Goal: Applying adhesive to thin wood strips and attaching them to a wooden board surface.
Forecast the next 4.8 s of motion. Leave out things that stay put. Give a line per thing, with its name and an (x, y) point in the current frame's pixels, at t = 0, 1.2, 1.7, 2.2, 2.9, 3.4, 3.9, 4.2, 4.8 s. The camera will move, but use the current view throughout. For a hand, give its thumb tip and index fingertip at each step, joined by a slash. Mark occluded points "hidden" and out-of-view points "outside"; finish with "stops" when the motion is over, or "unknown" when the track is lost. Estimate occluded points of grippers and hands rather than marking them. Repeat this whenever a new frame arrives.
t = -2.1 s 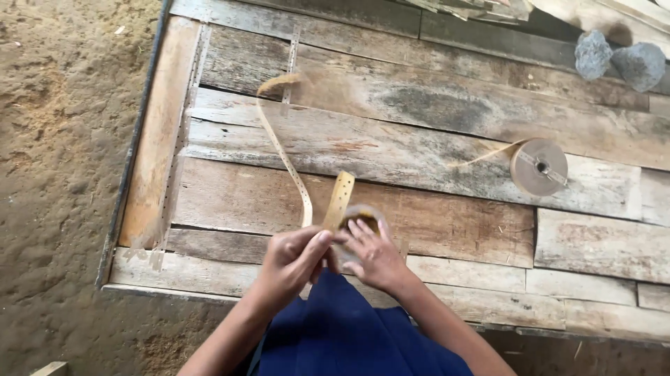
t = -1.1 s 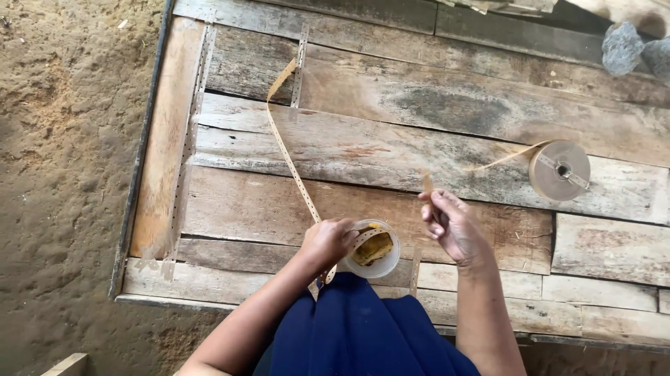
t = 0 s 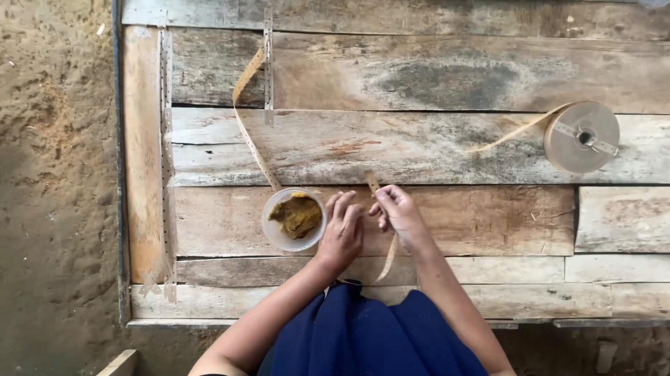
perforated brown tape strip: (389, 256) (389, 248) (389, 245) (381, 237) (378, 222) (374, 237) (309, 267) (387, 297) (347, 286)
left hand: (361, 219)/(363, 210) (375, 187)/(374, 173) (380, 192)/(374, 170) (378, 192)/(372, 171) (377, 205)/(364, 161) (361, 194)/(363, 164) (429, 247)/(431, 191) (428, 274)/(430, 263) (439, 287)/(439, 280)
right hand: (379, 190)/(377, 195) (381, 198)/(379, 207) (378, 199)/(377, 205) (379, 202)/(378, 209) (364, 175)/(396, 136) (372, 214)/(396, 170) (463, 220)/(466, 169) (504, 249)/(490, 201) (507, 199)/(512, 179)

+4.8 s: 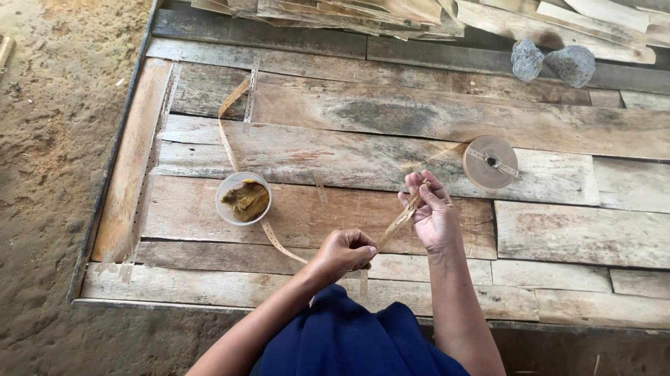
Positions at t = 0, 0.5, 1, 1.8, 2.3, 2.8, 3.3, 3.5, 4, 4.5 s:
perforated brown tape strip: (298, 258) (387, 202) (314, 217) (352, 208) (362, 218) (368, 212) (389, 197) (387, 193) (375, 202) (362, 202)
left hand: (372, 253)/(373, 250) (379, 206)/(383, 204) (383, 202)/(383, 182) (387, 156)/(395, 129) (387, 158)/(406, 135) (386, 160)/(407, 134) (388, 153)/(408, 132) (388, 152)/(409, 131) (395, 156)/(411, 146) (397, 157)/(411, 151)
right hand: (424, 187)/(427, 172) (417, 190)/(380, 199) (417, 153)/(409, 154) (416, 139)/(413, 148) (407, 150)/(404, 155) (408, 147)/(406, 153) (411, 151)/(411, 155) (415, 156)/(414, 157) (417, 162)/(418, 165) (414, 155)/(412, 160)

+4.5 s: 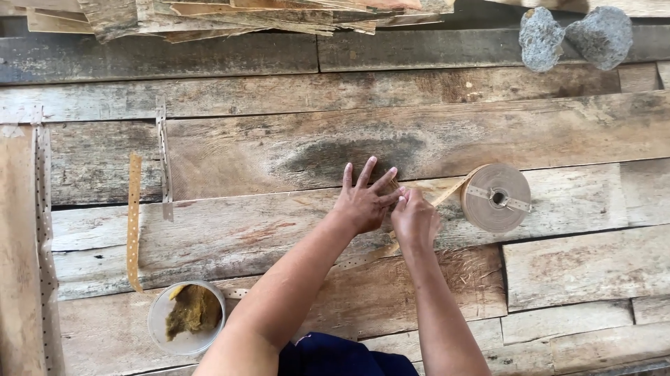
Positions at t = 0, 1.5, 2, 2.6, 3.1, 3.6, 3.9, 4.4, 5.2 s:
perforated brown tape strip: (345, 266) (244, 287) (241, 289) (241, 279) (272, 333) outside outside outside outside
clear plastic cup with yellow-brown adhesive: (187, 317) (187, 317) (187, 317) (187, 317) (187, 317) (203, 300) (219, 330) (365, 313) (412, 275)
left hand: (385, 207)/(401, 192) (378, 181)/(376, 153) (434, 154)/(433, 122) (426, 147)/(431, 110) (215, 298)/(198, 274) (172, 334)/(146, 306) (185, 360)/(155, 339) (332, 333)/(332, 295) outside
right hand: (405, 199)/(402, 204) (392, 215)/(397, 196) (377, 274)/(373, 277) (385, 276)/(374, 265) (395, 331)/(376, 299) outside/(419, 362) outside outside outside

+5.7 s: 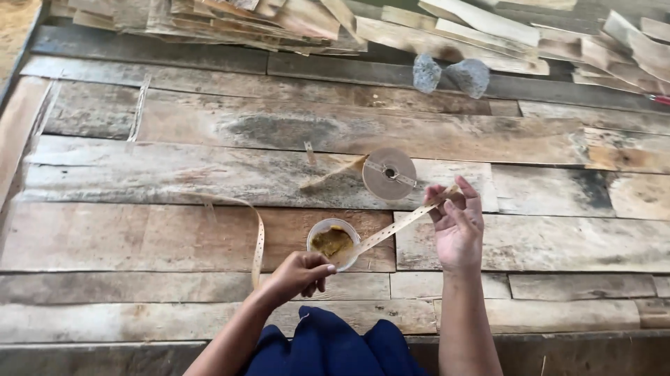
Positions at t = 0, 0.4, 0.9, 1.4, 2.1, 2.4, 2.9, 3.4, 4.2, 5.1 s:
perforated brown tape strip: (361, 248) (347, 252) (345, 246) (334, 240) (363, 213) (362, 211) (282, 232) (275, 259) (337, 280) (353, 297)
left hand: (332, 270)/(332, 274) (315, 277)/(316, 282) (317, 265)/(319, 249) (325, 251)/(309, 224) (321, 251)/(312, 226) (320, 248)/(317, 218) (257, 228)/(259, 186) (292, 301)/(302, 271) (310, 273)/(333, 269) (406, 343)/(411, 322)
right hand: (448, 202)/(460, 177) (457, 188)/(468, 175) (462, 178)/(472, 167) (462, 197)/(472, 173) (317, 269)/(326, 233) (319, 276)/(324, 238) (318, 273)/(325, 239) (327, 256)/(316, 232) (342, 292)/(342, 254) (426, 331)/(425, 329)

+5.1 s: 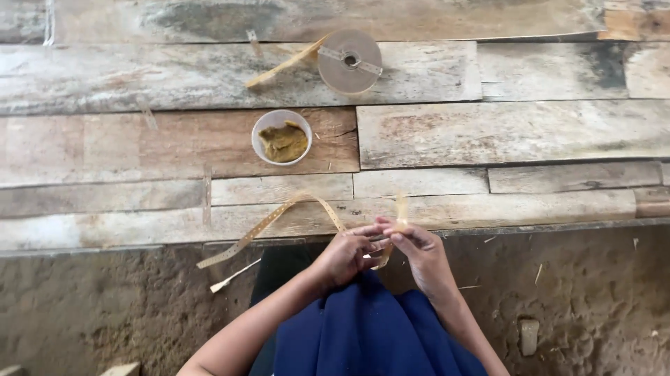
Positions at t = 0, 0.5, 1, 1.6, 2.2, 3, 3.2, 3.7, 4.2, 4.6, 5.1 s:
perforated brown tape strip: (314, 200) (352, 252) (357, 198) (358, 219) (357, 222) (360, 224) (359, 223) (361, 226) (353, 210) (387, 209) (389, 209)
left hand: (374, 246)/(386, 227) (353, 199)/(342, 174) (360, 178)/(358, 165) (358, 173)/(356, 170) (357, 181)/(364, 170) (361, 197)/(362, 172) (362, 202)/(362, 171) unknown
right hand: (386, 231)/(385, 229) (366, 208)/(364, 211) (354, 205)/(352, 208) (357, 203)/(355, 209) (355, 206)/(355, 209) (356, 208)/(358, 217) (356, 211)/(359, 215) (355, 212)/(357, 219) (348, 214)/(344, 209) (400, 201)/(399, 196) (408, 192)/(392, 179)

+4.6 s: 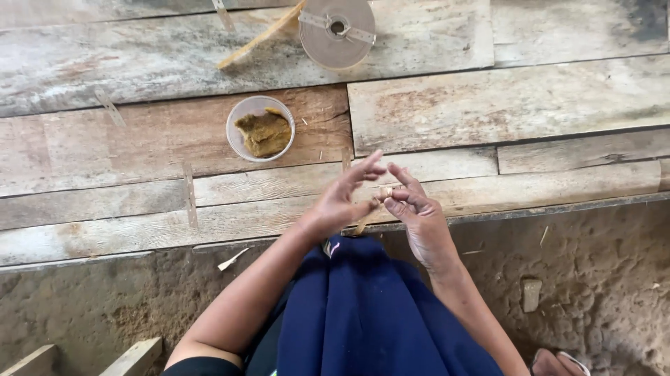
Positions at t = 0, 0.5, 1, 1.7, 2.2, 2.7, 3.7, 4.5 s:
perforated brown tape strip: (372, 209) (373, 211) (329, 192) (397, 213) (412, 216) (410, 215) (412, 233) (409, 244)
left hand: (377, 206)/(379, 148) (388, 192)/(379, 150) (320, 170)/(318, 166) (392, 190)/(390, 188) (412, 188)/(410, 184) (406, 184)/(401, 152) (414, 202)/(413, 184) (412, 222)/(411, 184)
right hand: (386, 200)/(384, 196) (394, 192)/(376, 175) (333, 202)/(330, 207) (402, 231)/(398, 240) (413, 222)/(406, 232) (411, 222)/(404, 232) (411, 227)/(406, 237) (405, 236)/(402, 241)

